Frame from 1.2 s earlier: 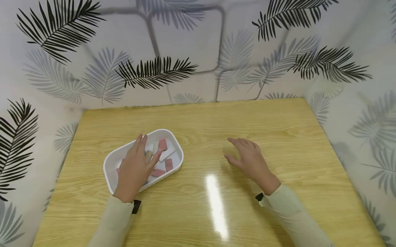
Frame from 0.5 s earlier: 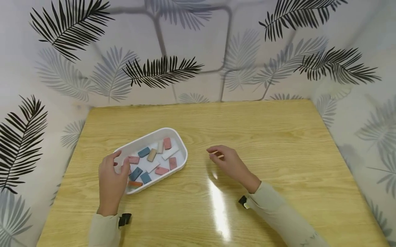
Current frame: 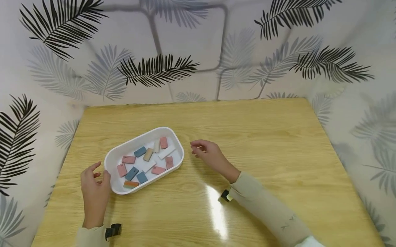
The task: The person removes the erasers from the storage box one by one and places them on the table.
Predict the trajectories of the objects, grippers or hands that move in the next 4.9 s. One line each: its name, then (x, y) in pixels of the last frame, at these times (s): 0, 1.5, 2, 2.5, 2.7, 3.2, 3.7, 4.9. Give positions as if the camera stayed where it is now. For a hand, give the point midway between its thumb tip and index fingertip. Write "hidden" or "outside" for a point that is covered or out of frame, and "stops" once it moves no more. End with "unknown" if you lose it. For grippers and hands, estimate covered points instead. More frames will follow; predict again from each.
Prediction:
white plastic storage box: (144, 160) (144, 160) (147, 158) (152, 156) (157, 154) (168, 153) (180, 152) (196, 145)
left hand: (113, 163) (115, 161) (118, 158) (122, 155) (127, 153) (139, 148) (151, 146) (167, 137)
right hand: (193, 145) (180, 139) (183, 140) (187, 140) (191, 140) (203, 142) (214, 142) (229, 139)

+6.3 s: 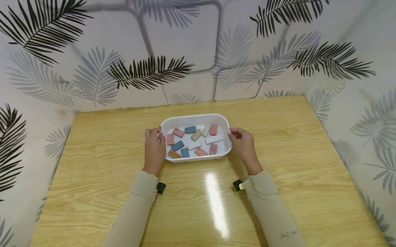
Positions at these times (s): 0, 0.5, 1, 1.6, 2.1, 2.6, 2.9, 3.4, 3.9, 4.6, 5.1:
long white eraser: (214, 139) (214, 139) (214, 139) (214, 139) (214, 139) (214, 139) (214, 139) (209, 139) (209, 139) (210, 138) (221, 154)
right hand: (227, 131) (227, 131) (227, 131) (228, 131) (224, 130) (211, 139) (210, 137) (210, 136) (210, 138) (214, 138) (223, 153)

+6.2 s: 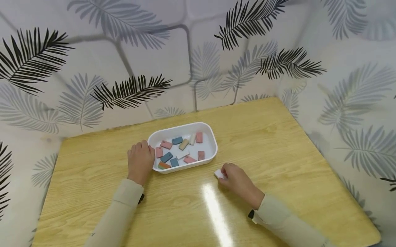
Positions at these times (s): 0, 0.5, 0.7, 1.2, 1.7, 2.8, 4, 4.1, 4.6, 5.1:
right hand: (220, 172) (221, 172) (221, 172) (221, 172) (221, 171) (202, 146) (198, 138) (198, 138) (198, 139) (200, 141)

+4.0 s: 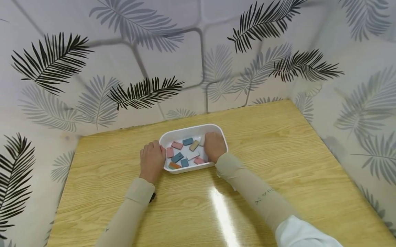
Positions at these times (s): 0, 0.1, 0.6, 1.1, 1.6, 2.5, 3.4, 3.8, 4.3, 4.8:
pink eraser: hidden hidden hidden hidden (209, 141) (236, 158) (238, 173) stops
right hand: (208, 139) (209, 139) (208, 140) (210, 143) (214, 146) (236, 160) (239, 174) stops

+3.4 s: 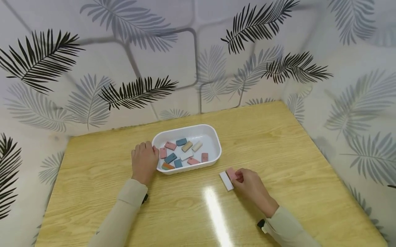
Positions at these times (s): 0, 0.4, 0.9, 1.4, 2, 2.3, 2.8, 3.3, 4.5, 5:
pink eraser: (205, 157) (205, 157) (205, 157) (205, 157) (205, 157) (205, 157) (205, 157) hidden (200, 151) (209, 147)
right hand: (232, 174) (231, 174) (229, 175) (230, 175) (230, 175) (231, 168) (209, 152) (205, 154) (203, 153) (210, 147)

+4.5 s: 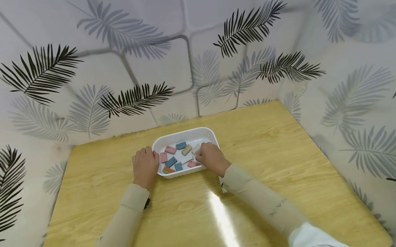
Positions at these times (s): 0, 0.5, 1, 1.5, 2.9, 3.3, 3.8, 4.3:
pink eraser: (199, 153) (207, 149) (229, 165) (236, 175) (232, 178) (232, 178) hidden hidden
right hand: (202, 155) (209, 149) (228, 161) (236, 171) (224, 161) (205, 156) (197, 159) (195, 161)

